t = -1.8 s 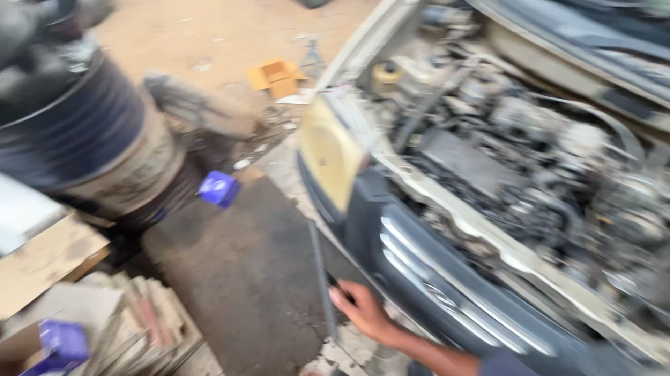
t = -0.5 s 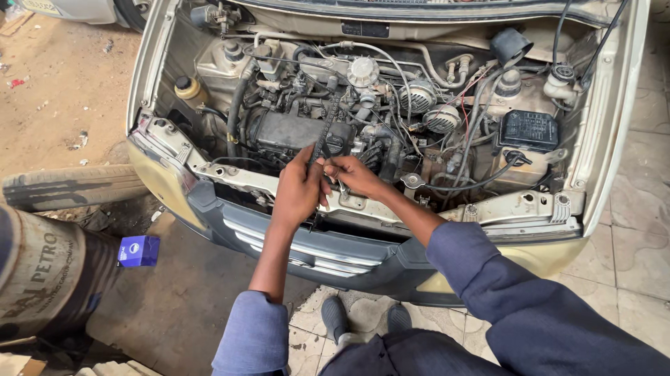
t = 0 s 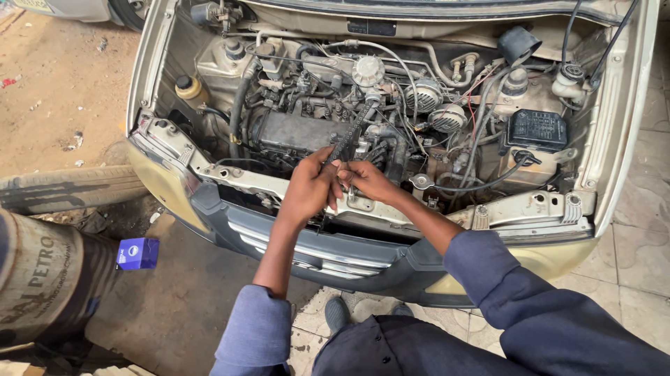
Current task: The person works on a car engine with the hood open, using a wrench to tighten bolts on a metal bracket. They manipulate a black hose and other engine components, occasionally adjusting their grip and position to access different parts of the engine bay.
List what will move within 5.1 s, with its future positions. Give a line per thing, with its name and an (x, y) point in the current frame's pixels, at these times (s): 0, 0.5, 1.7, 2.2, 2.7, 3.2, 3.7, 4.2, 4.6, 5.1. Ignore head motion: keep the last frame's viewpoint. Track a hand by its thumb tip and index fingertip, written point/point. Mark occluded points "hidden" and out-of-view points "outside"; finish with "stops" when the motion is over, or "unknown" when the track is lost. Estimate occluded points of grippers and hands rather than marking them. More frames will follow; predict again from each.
dark metal T-handle socket wrench: (335, 161) (331, 162) (337, 142) (343, 142) (361, 139) (362, 141) (388, 139) (371, 130) (366, 129) (360, 135)
left hand: (336, 164)/(345, 152) (329, 173)/(335, 154) (329, 163)/(326, 145) (329, 156)/(323, 147) (340, 118)/(343, 111) (369, 100)/(377, 94) (395, 124)/(387, 105) (384, 132)/(360, 140) (354, 146)/(355, 139) (344, 121)/(357, 85)
right hand: (338, 173)/(344, 184) (335, 180)/(340, 186) (339, 179)/(339, 170) (345, 150)/(366, 131) (374, 163)/(386, 176) (356, 152)/(343, 172) (386, 154)/(378, 169) (374, 144)/(374, 106) (362, 145)/(384, 116) (372, 142)/(375, 162)

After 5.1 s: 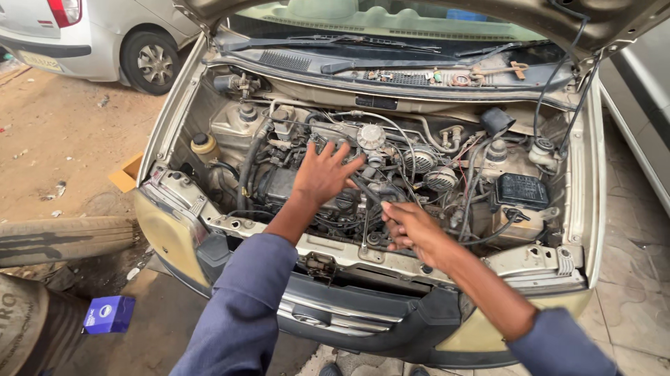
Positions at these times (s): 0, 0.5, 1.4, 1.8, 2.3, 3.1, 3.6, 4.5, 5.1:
dark metal T-handle socket wrench: (371, 196) (372, 203) (375, 197) (365, 204) (367, 197) (364, 202) (373, 184) (363, 211) (343, 200)
left hand: (355, 184)/(367, 154) (347, 169)/(352, 170) (395, 172)/(381, 165) (394, 171)/(388, 171) (396, 173)/(387, 169) (424, 202)/(416, 188) (411, 219)/(405, 203) (354, 159)/(347, 174) (407, 185)/(399, 192)
right hand: (384, 203)/(385, 221) (391, 210)/(379, 227) (359, 201)/(357, 190) (368, 181)/(375, 183) (361, 193)/(368, 189) (299, 200)/(310, 206) (337, 163)/(329, 166) (359, 236)/(361, 240) (314, 194)/(307, 192)

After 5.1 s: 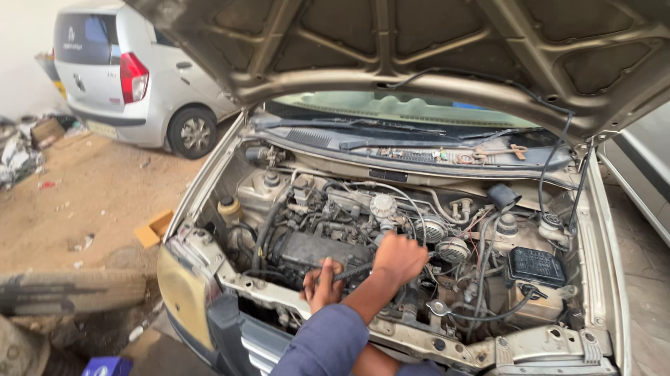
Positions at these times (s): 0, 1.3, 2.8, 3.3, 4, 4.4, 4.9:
dark metal T-handle socket wrench: (356, 270) (376, 271) (375, 290) (364, 289) (373, 278) (391, 290) (387, 269)
left hand: (419, 259)/(412, 265) (438, 280)/(434, 269) (370, 234)/(378, 244) (397, 244)/(399, 243) (442, 284)/(428, 282) (468, 312)/(459, 300) (427, 306)/(440, 302)
right hand: (329, 262)/(322, 260) (333, 263)/(330, 265) (367, 326)/(392, 362) (339, 313)/(335, 334) outside (342, 303)/(340, 296) (358, 243)/(366, 243)

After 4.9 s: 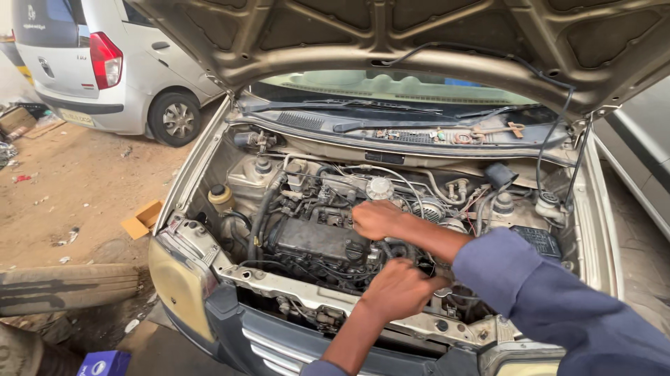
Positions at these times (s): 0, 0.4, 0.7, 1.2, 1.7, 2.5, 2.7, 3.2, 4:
dark metal T-handle socket wrench: (387, 253) (383, 248) (381, 247) (380, 265) (380, 275) (370, 257) (383, 268) (378, 264) (387, 250)
left hand: (428, 288)/(441, 284) (419, 279)/(428, 271) (353, 240)/(363, 224) (377, 209)/(381, 224) (432, 236)/(432, 240) (445, 260)/(426, 254) (454, 272)/(437, 267) (440, 267)/(429, 266) (365, 253)/(375, 235)
right hand: (356, 228)/(364, 227) (372, 221)/(389, 226) (390, 233)/(420, 252) (381, 292)/(371, 293) (332, 280)/(325, 279) (367, 356)/(370, 344) (327, 334)/(318, 325) (334, 273)/(331, 274) (402, 225)/(424, 249)

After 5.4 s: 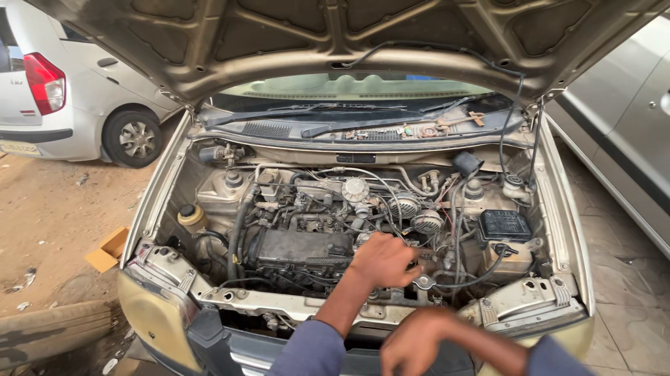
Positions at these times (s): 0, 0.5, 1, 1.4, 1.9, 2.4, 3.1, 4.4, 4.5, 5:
dark metal T-handle socket wrench: (361, 267) (369, 263) (364, 247) (373, 253) (359, 278) (349, 265) (355, 256) (358, 252) (356, 259) (352, 276)
left hand: (420, 270)/(409, 259) (428, 270)/(418, 263) (384, 278)/(398, 257) (340, 230)/(335, 214) (389, 237)/(381, 263) (399, 248)/(392, 234) (408, 242)/(395, 235) (328, 219)/(335, 209) (339, 214)/(346, 216) (379, 218)/(378, 238)
right hand: outside (327, 283)/(334, 276) (347, 232)/(374, 232) (390, 270)/(407, 282) (331, 300)/(324, 301) (347, 373)/(345, 373) (303, 285)/(314, 277) (383, 258)/(406, 298) (374, 268)/(392, 318) (329, 297)/(321, 338)

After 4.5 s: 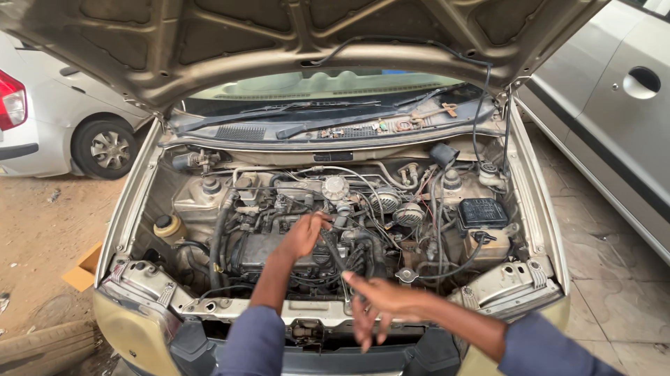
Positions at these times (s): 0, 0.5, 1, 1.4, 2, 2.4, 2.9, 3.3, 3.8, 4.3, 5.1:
dark metal T-handle socket wrench: (336, 258) (333, 275) (333, 267) (338, 267) (332, 257) (338, 246) (347, 248) (331, 263) (321, 260) (312, 268) (332, 255)
left hand: (317, 214)/(325, 215) (357, 215)/(358, 235) (402, 246)/(378, 248) (393, 248)/(374, 253) (383, 259)/(377, 251) (368, 269)/(369, 260) (316, 224)/(317, 230) (334, 222)/(321, 237) (382, 251)/(353, 233) (374, 249)/(351, 252) (384, 255)/(376, 241)
right hand: (352, 266)/(373, 315) (311, 299)/(305, 340) (282, 315)/(279, 335) (305, 309)/(294, 302) (294, 258)/(290, 262) (317, 224)/(323, 230) (365, 290)/(398, 289) (335, 337)/(366, 328) (278, 270)/(277, 292) (262, 325)/(274, 334) (297, 276)/(309, 258)

